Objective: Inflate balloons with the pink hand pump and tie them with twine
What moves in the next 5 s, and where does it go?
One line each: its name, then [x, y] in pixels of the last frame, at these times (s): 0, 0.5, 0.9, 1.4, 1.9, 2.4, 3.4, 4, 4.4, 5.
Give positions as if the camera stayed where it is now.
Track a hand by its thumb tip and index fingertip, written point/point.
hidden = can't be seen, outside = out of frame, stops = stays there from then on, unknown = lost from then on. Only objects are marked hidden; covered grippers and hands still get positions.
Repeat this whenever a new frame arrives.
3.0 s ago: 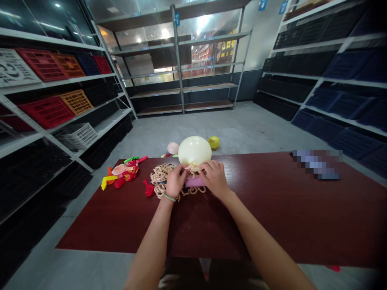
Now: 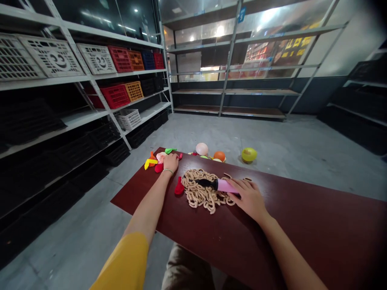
pink hand pump: [223, 185] [230, 184] [234, 181] [240, 182] [244, 187] [238, 185] [236, 184] [238, 184] [241, 182] [248, 187]
pink printed balloon: [180, 156] [181, 159] [169, 150] [182, 153] [203, 163] [199, 160] [201, 162] [207, 163] [210, 159] [211, 162]
left hand: [178, 158]/[178, 158] [181, 161]/[181, 161] [170, 152]/[172, 153] [183, 155]/[182, 157] [204, 159]/[201, 155] [204, 161]/[197, 153] [206, 162]/[199, 155] [215, 167]/[206, 156] [213, 167]/[200, 159] [221, 156]/[226, 161]
right hand: [231, 191]/[226, 180] [234, 189]/[235, 177] [235, 187]/[240, 175] [241, 190]/[244, 178] [245, 195]/[248, 181] [241, 195]/[243, 180] [240, 195]/[242, 181] stops

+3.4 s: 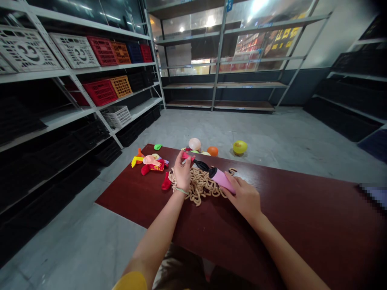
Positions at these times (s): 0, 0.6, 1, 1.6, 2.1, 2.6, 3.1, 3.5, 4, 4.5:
pink hand pump: [218, 176] [218, 175] [220, 173] [222, 175] [225, 173] [235, 175] [225, 171] [233, 173] [227, 173] [225, 172]
pink printed balloon: [186, 156] [192, 157] [194, 153] [194, 155] [193, 143] [207, 132] [185, 114] [206, 129] [191, 141] [166, 144]
left hand: [191, 156]/[184, 149] [199, 160]/[191, 150] [197, 160]/[185, 153] [203, 149]/[208, 153] [206, 134]/[210, 144] [230, 140]/[230, 151] [213, 121]/[214, 133] [229, 137]/[230, 149] [211, 145]/[211, 152] [191, 143]/[189, 146]
right hand: [224, 186]/[226, 172] [224, 186]/[226, 172] [224, 184]/[229, 170] [222, 185]/[228, 171] [224, 184]/[230, 172] [228, 183]/[236, 173] [227, 184]/[231, 173] [229, 183]/[235, 173] [232, 183]/[234, 171] [235, 182]/[235, 169]

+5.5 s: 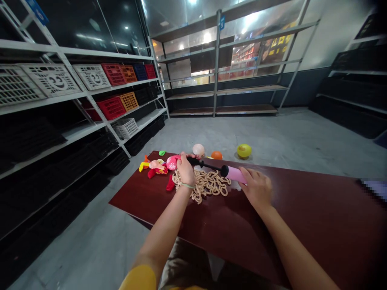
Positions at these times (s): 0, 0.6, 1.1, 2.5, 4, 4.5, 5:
pink hand pump: [227, 172] [225, 178] [223, 179] [229, 176] [224, 177] [222, 177] [227, 179]
pink printed balloon: [173, 163] [183, 169] [186, 170] [189, 165] [167, 150] [174, 137] [190, 149]
left hand: [185, 151]/[188, 156] [202, 162]/[207, 168] [200, 162]/[205, 167] [194, 161]/[202, 158] [185, 149]/[187, 154] [191, 145]/[192, 149] [209, 153]/[211, 160]
right hand: [242, 178]/[240, 168] [234, 186]/[233, 175] [231, 186]/[230, 176] [240, 184]/[241, 173] [236, 187]/[235, 178] [232, 188]/[233, 180] [233, 189]/[235, 179]

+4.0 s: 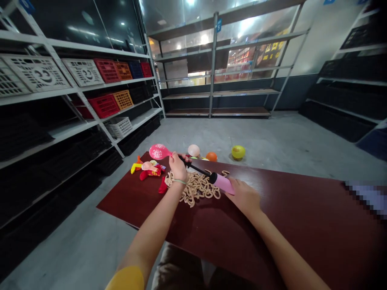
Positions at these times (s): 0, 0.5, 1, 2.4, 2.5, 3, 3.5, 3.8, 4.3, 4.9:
pink printed balloon: [159, 151] [168, 138] [184, 151] [170, 145] [160, 135] [184, 144] [171, 148] [169, 141] [186, 140] [168, 143]
left hand: [178, 151]/[180, 155] [184, 146]/[186, 151] [202, 155]/[204, 162] [189, 152]/[190, 157] [180, 146]/[180, 150] [200, 157]/[201, 162] [193, 156]/[196, 160] [189, 153]/[191, 157] [202, 154]/[205, 159] [192, 148]/[195, 153]

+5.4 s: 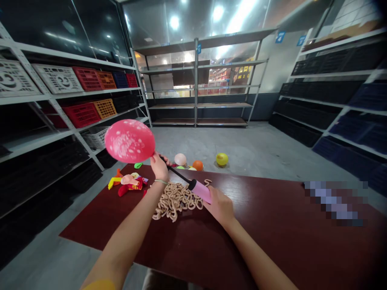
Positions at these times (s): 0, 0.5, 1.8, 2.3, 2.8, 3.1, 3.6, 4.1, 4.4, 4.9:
pink hand pump: [196, 188] [198, 188] [206, 188] [198, 187] [196, 188] [204, 187] [196, 187] stops
pink printed balloon: [129, 141] [153, 147] [166, 151] [143, 152] [137, 146] [159, 151] [136, 136] [144, 145] [138, 144] [142, 140]
left hand: [158, 151]/[160, 156] [172, 158]/[174, 164] [186, 165]/[190, 172] [168, 159]/[171, 165] [164, 152]/[167, 158] [181, 160]/[184, 166] [164, 152]/[166, 158] [168, 157]/[170, 163] [163, 154]/[166, 160] [164, 151]/[167, 157]

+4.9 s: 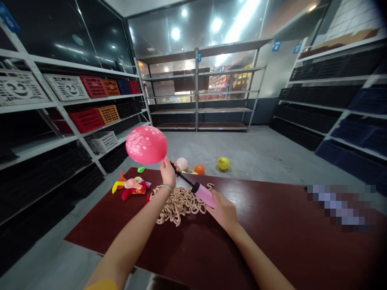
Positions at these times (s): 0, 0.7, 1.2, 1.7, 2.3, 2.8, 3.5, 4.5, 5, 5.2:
pink hand pump: [200, 191] [202, 190] [205, 192] [207, 192] [207, 192] [215, 190] [212, 189] [203, 192] stops
pink printed balloon: [146, 145] [150, 141] [162, 159] [149, 173] [146, 175] [141, 179] [139, 184] [160, 161] [157, 160] [155, 160]
left hand: [167, 155]/[170, 162] [172, 152]/[176, 160] [182, 173]/[187, 178] [174, 178]/[180, 179] [173, 178]/[176, 181] [175, 171]/[175, 168] [168, 177]/[171, 179] [180, 179]/[185, 184] unknown
right hand: [209, 202]/[210, 192] [210, 201]/[211, 190] [216, 202]/[215, 191] [220, 198]/[217, 187] [220, 198]/[218, 187] [232, 195]/[229, 185] [227, 195]/[225, 185] [214, 199]/[211, 186] stops

